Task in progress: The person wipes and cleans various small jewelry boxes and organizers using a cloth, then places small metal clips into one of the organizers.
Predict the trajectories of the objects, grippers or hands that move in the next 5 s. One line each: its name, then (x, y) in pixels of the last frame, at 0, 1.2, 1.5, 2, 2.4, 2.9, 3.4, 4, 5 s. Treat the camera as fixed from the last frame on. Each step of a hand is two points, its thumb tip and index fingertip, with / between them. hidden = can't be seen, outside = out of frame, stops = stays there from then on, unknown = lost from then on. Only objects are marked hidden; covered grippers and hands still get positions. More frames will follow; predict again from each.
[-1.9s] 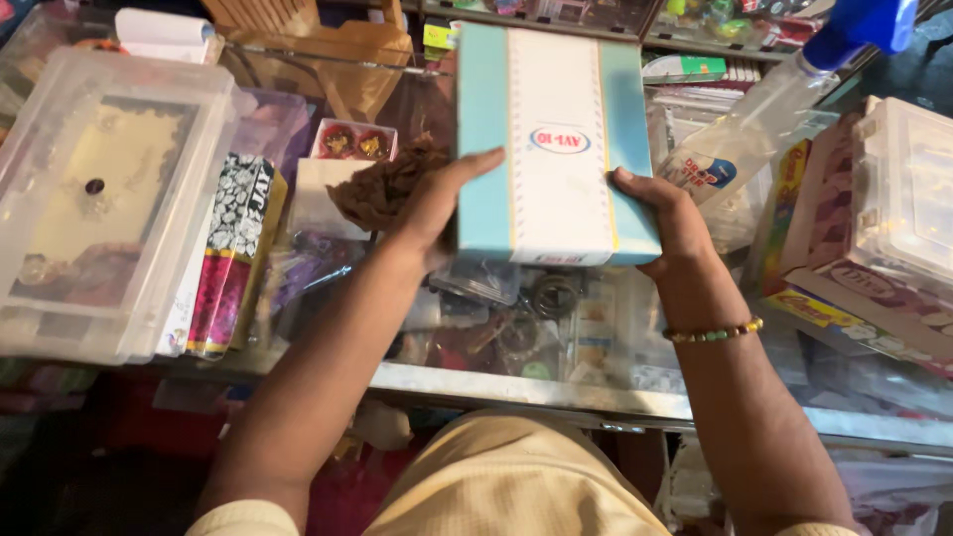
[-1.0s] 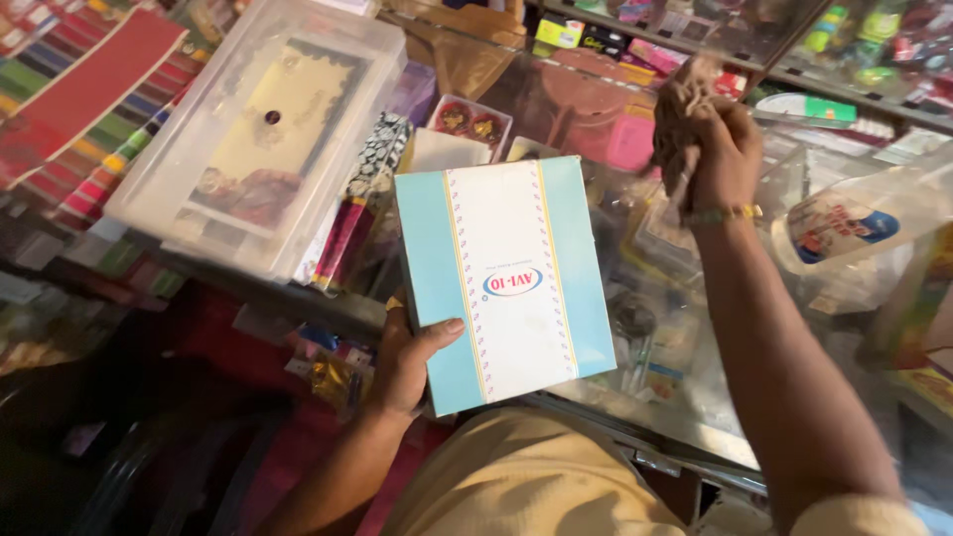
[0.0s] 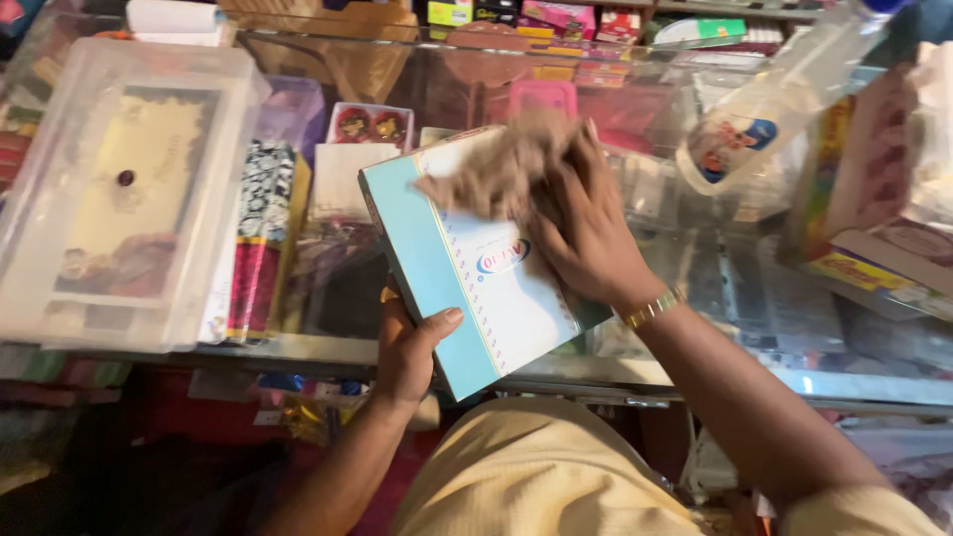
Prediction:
teal and white cardboard box: (479, 262) outside outside outside hidden hidden hidden hidden hidden
brown cloth: (506, 167) outside outside (878, 280) (722, 275) (350, 271) (490, 367) (394, 199) (417, 113)
clear plastic jewelry box: (119, 194) (119, 194) (119, 194) (119, 194) (119, 194) (258, 154) (472, 216) (500, 199) (495, 188)
left hand: (452, 314)/(447, 283) outside (936, 6)/(899, 25) (817, 147)/(800, 107) (332, 223)/(249, 219) (174, 350)/(105, 327) (381, 283)/(353, 245) (408, 264)/(396, 232) (448, 281)/(441, 266)
right hand: (538, 222)/(542, 171) outside outside/(930, 279) (859, 264)/(799, 243) (729, 238)/(686, 218) (331, 221)/(332, 204) (481, 346)/(483, 329) (406, 286)/(398, 245) (420, 179)/(399, 147)

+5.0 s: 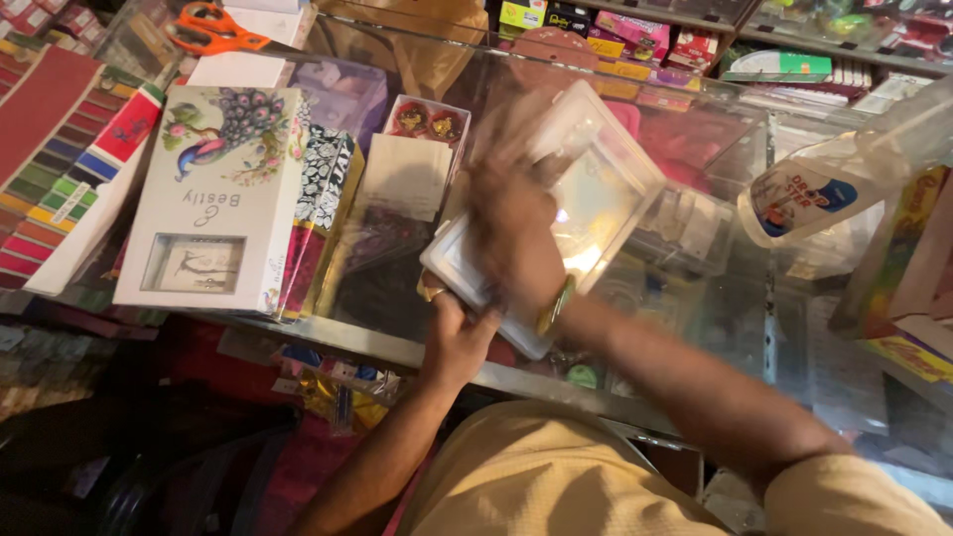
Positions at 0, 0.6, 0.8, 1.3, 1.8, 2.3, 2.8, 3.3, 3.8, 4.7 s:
brown cloth: (514, 156) (502, 172) (428, 264) (509, 258) (520, 275) (477, 296) (575, 184) (591, 255) (509, 195) (706, 250)
clear plastic jewelry box: (554, 216) (546, 232) (542, 223) (569, 205) (541, 237) (537, 245) (532, 260) (546, 291) (532, 276) (572, 204)
left hand: (500, 308)/(494, 290) (463, 290)/(454, 260) (429, 273)/(456, 251) (441, 261)/(462, 240) (492, 249)/(505, 241) (483, 277)/(485, 232) (495, 279)/(467, 215) (501, 302)/(491, 227) (488, 282)/(467, 221) (490, 291)/(482, 206)
right hand: (495, 208)/(481, 176) (496, 243)/(483, 205) (512, 351)/(486, 329) (560, 290)/(562, 253) (589, 288)/(581, 250) (514, 317)/(508, 249) (585, 206)/(583, 184) (617, 260)/(628, 220) (502, 232)/(479, 203) (761, 255)/(721, 217)

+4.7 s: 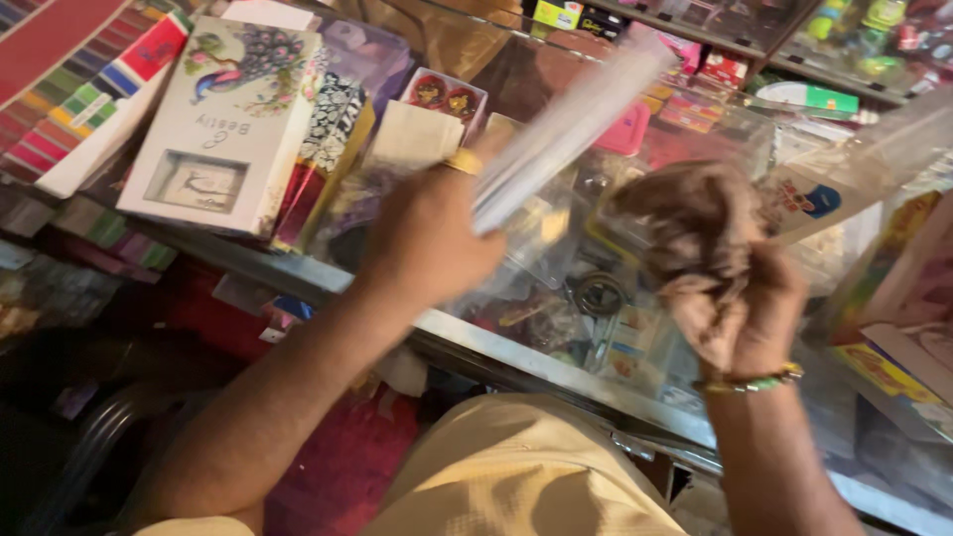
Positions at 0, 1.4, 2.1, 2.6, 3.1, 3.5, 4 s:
brown cloth: (697, 231) (622, 156) (560, 197) (488, 205) (694, 319) stops
clear plastic jewelry box: (566, 137) (544, 255) (622, 185) (543, 236) (511, 207) (521, 217) (471, 101)
clear spray bottle with blue nozzle: (849, 171) (849, 171) (849, 171) (849, 171) (849, 171) (852, 181) (727, 193)
left hand: (483, 241)/(488, 158) (512, 350)/(540, 320) (512, 264)/(491, 204) (431, 235)/(416, 215) (418, 219)/(410, 210) (441, 240)/(425, 211) (429, 176)/(400, 136)
right hand: (748, 237)/(715, 197) (605, 223)/(596, 188) (551, 271)/(562, 233) (500, 294)/(490, 263) (755, 259)/(756, 248) (886, 136)/outside (780, 134)/(784, 63)

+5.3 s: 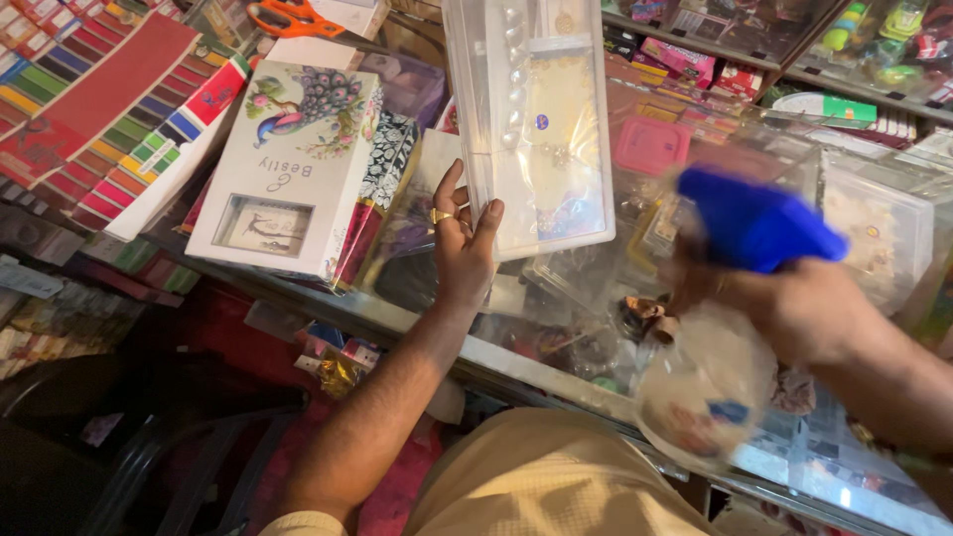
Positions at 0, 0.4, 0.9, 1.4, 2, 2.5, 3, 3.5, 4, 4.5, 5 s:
brown cloth: (655, 320) (655, 320) (655, 320) (655, 320) (655, 320) (700, 324) (562, 215) (488, 68) (513, 232) (499, 282) (581, 290)
clear plastic jewelry box: (533, 119) (518, 119) (518, 123) (515, 125) (487, 145) (471, 174) (461, 183) (511, 195) (552, 225) (552, 222) (544, 227)
clear spray bottle with blue nozzle: (722, 328) (763, 356) (781, 128) (772, 136) stops
left hand: (499, 206)/(461, 164) (490, 204)/(443, 165) (486, 207)/(440, 168) (478, 209)/(433, 171) (452, 229)/(401, 191) (438, 276)/(417, 223) (441, 291)/(419, 242) (455, 285)/(442, 232) (484, 304)/(467, 235) (489, 301)/(469, 232) (494, 289)/(478, 230)
right hand: (686, 273)/(684, 241) (724, 277)/(725, 254) (813, 39)/(848, 8) (701, 169)/(731, 138) (783, 168)/(772, 179) (656, 337)/(681, 275) (583, 209)/(596, 163) (462, 112)/(474, 45) (533, 236)/(522, 202) (528, 300)/(521, 265) (586, 312)/(592, 275)

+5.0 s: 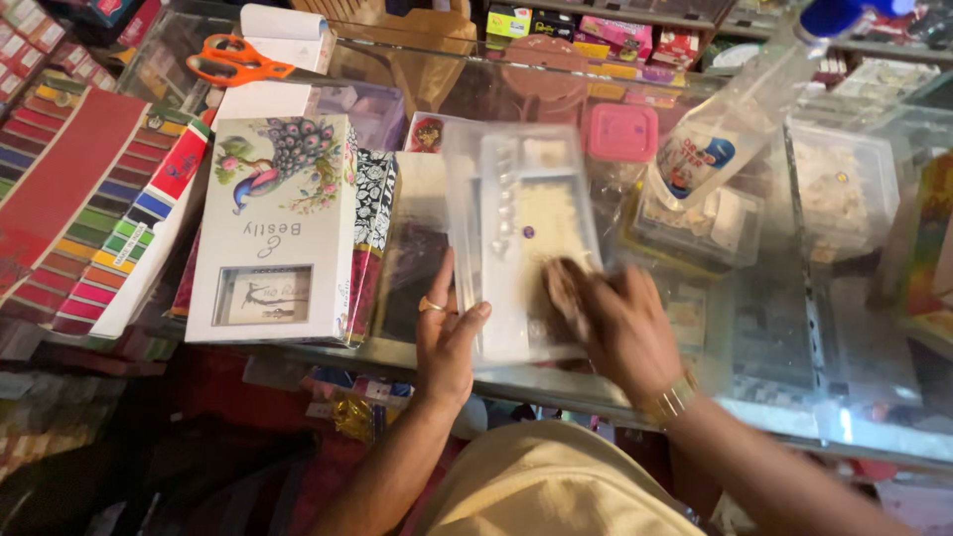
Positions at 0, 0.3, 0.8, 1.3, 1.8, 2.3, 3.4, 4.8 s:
brown cloth: (573, 295) (581, 222) (557, 153) (525, 124) (543, 126) (462, 250) (464, 277) (438, 266)
clear plastic jewelry box: (524, 238) (557, 248) (537, 264) (529, 255) (527, 259) (534, 226) (480, 222) (482, 227)
left hand: (487, 309)/(458, 251) (510, 324)/(483, 263) (489, 343)/(460, 298) (504, 333)/(463, 270) (491, 329)/(476, 266) (485, 326)/(474, 254) (417, 290)/(409, 261) (410, 292)/(396, 267)
right hand: (580, 313)/(580, 276) (576, 229)/(580, 197) (558, 160)/(563, 144) (516, 137)/(514, 116) (531, 149)/(525, 157) (479, 247)/(486, 234) (487, 291)/(484, 254) (468, 290)/(455, 254)

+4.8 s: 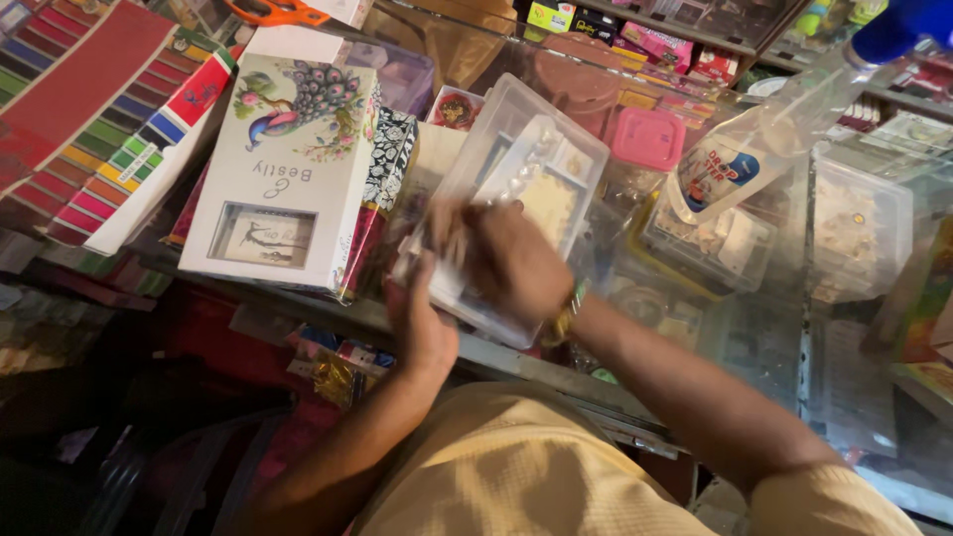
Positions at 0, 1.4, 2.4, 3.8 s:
brown cloth: (459, 238) (597, 185) (541, 312) (528, 304)
clear plastic jewelry box: (506, 208) (520, 251) (540, 227) (536, 207)
left hand: (425, 261)/(414, 235) (447, 272)/(426, 258) (439, 261)/(452, 265) (471, 267)/(412, 224)
right hand: (482, 268)/(476, 231) (601, 203)/(605, 176) (574, 340)/(549, 325) (571, 311)/(529, 296)

